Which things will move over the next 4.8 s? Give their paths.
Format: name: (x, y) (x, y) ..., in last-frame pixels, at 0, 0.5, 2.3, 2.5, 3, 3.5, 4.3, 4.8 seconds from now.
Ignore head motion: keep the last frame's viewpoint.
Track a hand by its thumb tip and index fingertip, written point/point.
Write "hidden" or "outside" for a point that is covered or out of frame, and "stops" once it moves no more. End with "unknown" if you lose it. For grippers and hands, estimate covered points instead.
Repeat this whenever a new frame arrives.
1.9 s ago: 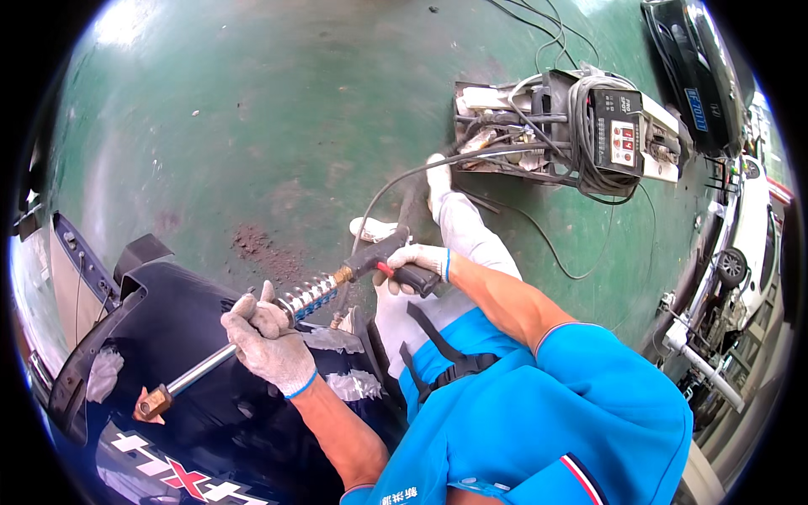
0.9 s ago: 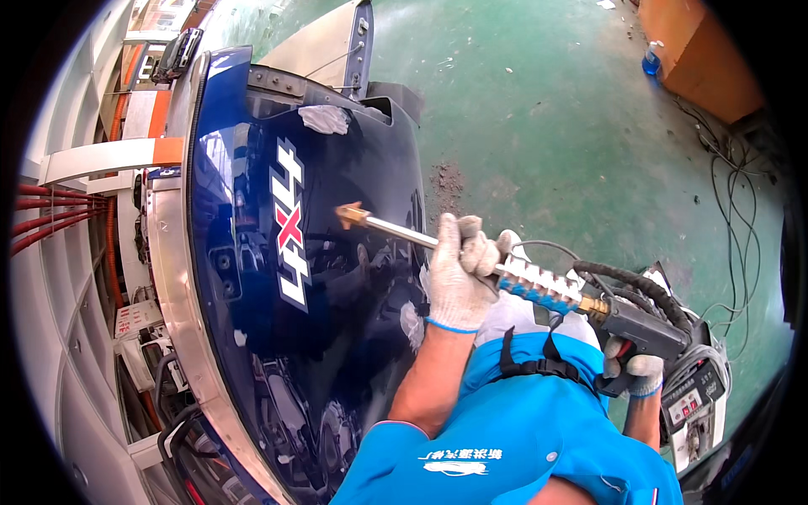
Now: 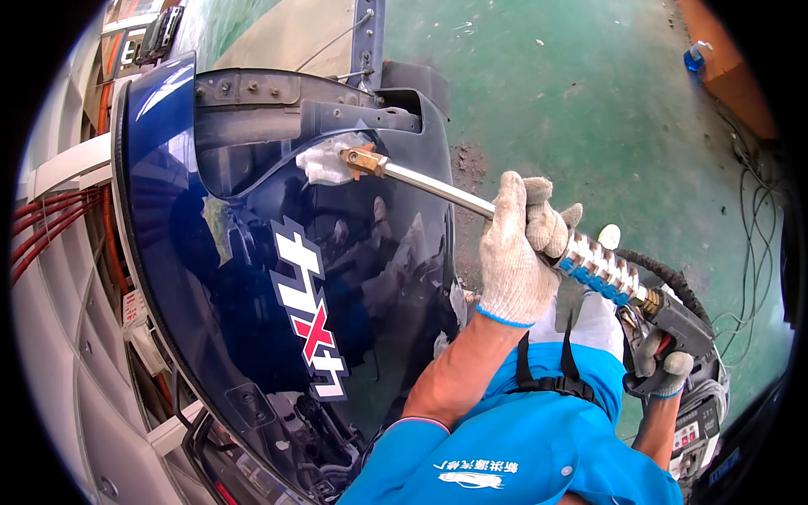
slide hammer dent puller with pistol grip: (549, 241) (553, 236) (544, 220) (553, 219) (550, 207) (547, 206) (561, 212) (552, 208)
left hand: (503, 181)/(543, 190) (502, 178)/(546, 182) (323, 162)/(347, 173) (349, 137)/(371, 143) (354, 127)/(371, 126) (351, 125)/(367, 122) (561, 171)/(567, 157) (363, 132)/(389, 137)
right hand: (673, 361)/(657, 307) (684, 349)/(662, 302) (698, 339)/(677, 321) (701, 329)/(678, 317) (695, 317)/(671, 311) stops

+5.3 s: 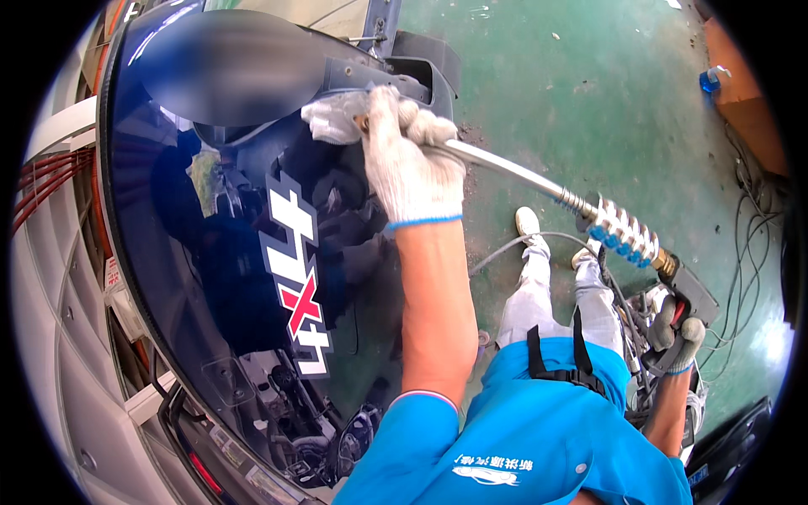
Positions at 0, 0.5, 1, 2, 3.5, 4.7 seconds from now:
left hand: (369, 89)/(390, 94) (363, 101)/(383, 103) (542, 161)/(554, 149) (332, 120)/(366, 137) (550, 153)/(554, 140) (385, 104)/(402, 105)
right hand: (690, 322)/(667, 311) (685, 322)/(662, 318) (683, 322)/(655, 302) (684, 328)/(661, 318) (684, 306)/(657, 295) (677, 311)/(655, 306)

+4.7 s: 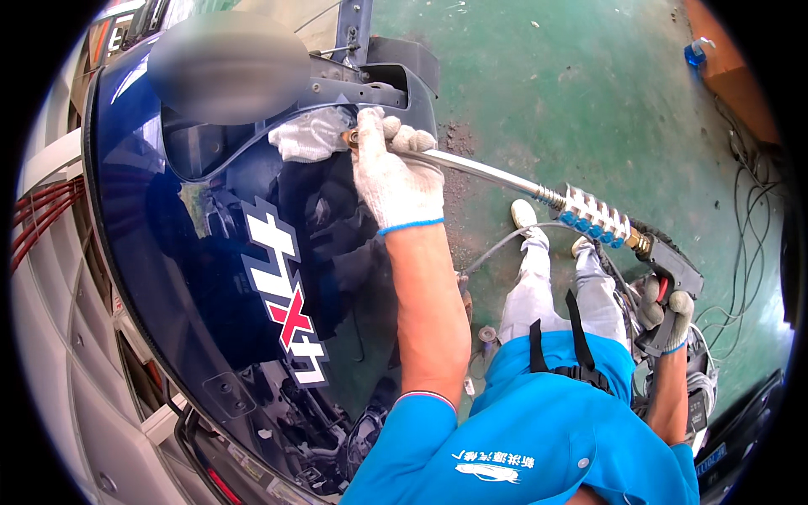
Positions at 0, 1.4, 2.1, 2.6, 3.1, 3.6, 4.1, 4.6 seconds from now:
left hand: (358, 115)/(375, 114) (440, 144)/(468, 138) (355, 107)/(368, 112) (349, 104)/(364, 103) (552, 146)/(561, 142) (374, 117)/(399, 115) (348, 99)/(366, 105) (338, 105)/(355, 100)
right hand: (676, 297)/(653, 294) (681, 291)/(655, 292) (680, 293)/(656, 286) (682, 286)/(656, 276) (682, 284)/(652, 275) (680, 285)/(660, 286) (682, 295)/(657, 286) (683, 290)/(657, 262)

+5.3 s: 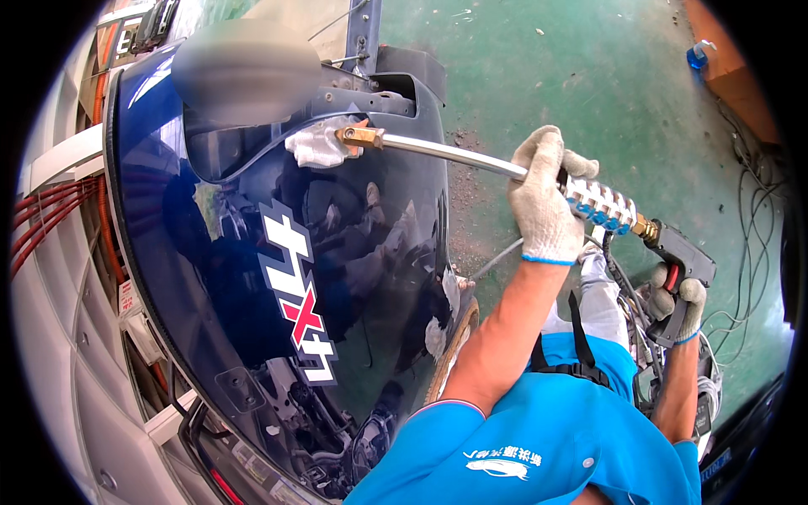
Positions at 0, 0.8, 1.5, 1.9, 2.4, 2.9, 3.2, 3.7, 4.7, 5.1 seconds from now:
slide hammer dent puller with pistol grip: (547, 182) (538, 192) (541, 198) (547, 202) (549, 199) (544, 200) (539, 192) (546, 194) (543, 208) (561, 200)
left hand: (551, 139)/(557, 135) (321, 124)/(348, 141) (340, 128)/(358, 127) (539, 161)/(550, 155) (414, 142)/(434, 136) (337, 115)/(357, 130) (338, 115)/(354, 117) (385, 141)/(414, 127) (298, 143)/(341, 168) (422, 216)/(379, 158)
right hand: (687, 287)/(660, 276) (682, 310)/(658, 300) (683, 299)/(656, 260) (685, 300)/(657, 287) (688, 303)/(663, 298) (686, 306)/(663, 301) (684, 301)/(661, 292) (686, 297)/(657, 264) (679, 328)/(658, 309) (660, 334)/(629, 307)

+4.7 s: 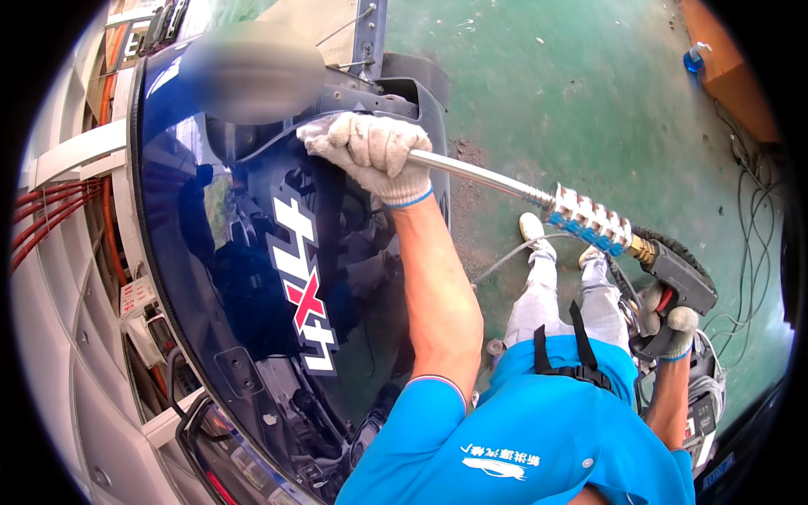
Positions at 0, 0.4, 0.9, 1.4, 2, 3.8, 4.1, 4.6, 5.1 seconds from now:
slide hammer dent puller with pistol grip: (535, 197) (558, 201) (600, 168) (608, 170) (532, 199) (534, 191) (542, 186) (534, 178) (537, 180)
left hand: (310, 138)/(349, 162) (423, 207)/(384, 152) (373, 180)/(368, 121) (410, 173)/(394, 123) (461, 145)/(479, 146) (361, 111)/(382, 120) (373, 109)/(387, 119) (351, 105)/(368, 107) (397, 122)/(421, 112)
right hand: (676, 317)/(655, 300) (659, 328)/(628, 304) (667, 323)/(643, 293) (681, 327)/(667, 322) (661, 314)/(637, 304) (675, 308)/(651, 303) (680, 303)/(658, 303) (682, 295)/(658, 291) (686, 296)/(654, 269)

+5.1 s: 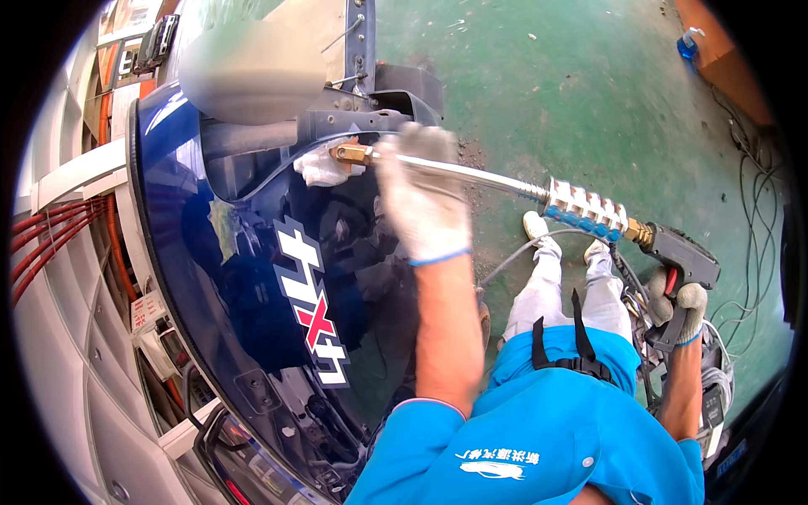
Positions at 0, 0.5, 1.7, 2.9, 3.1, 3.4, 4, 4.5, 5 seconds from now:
slide hammer dent puller with pistol grip: (533, 192) (534, 194) (535, 178) (536, 156) (540, 160) (544, 156) (530, 153) (544, 173) (534, 163)
left hand: (390, 142)/(414, 130) (523, 158)/(537, 156) (339, 121)/(357, 120) (357, 128)/(377, 117) (530, 112)/(538, 106) (390, 101)/(409, 98) (340, 123)/(361, 124) (343, 130)/(365, 135) (338, 122)/(355, 122)
right hand: (685, 297)/(654, 269) (685, 293)/(656, 283) (696, 288)/(669, 274) (726, 269)/(699, 243) (724, 270)/(698, 254) (727, 264)/(702, 249) (726, 266)/(701, 257) (718, 274)/(691, 250) (708, 265)/(682, 249)

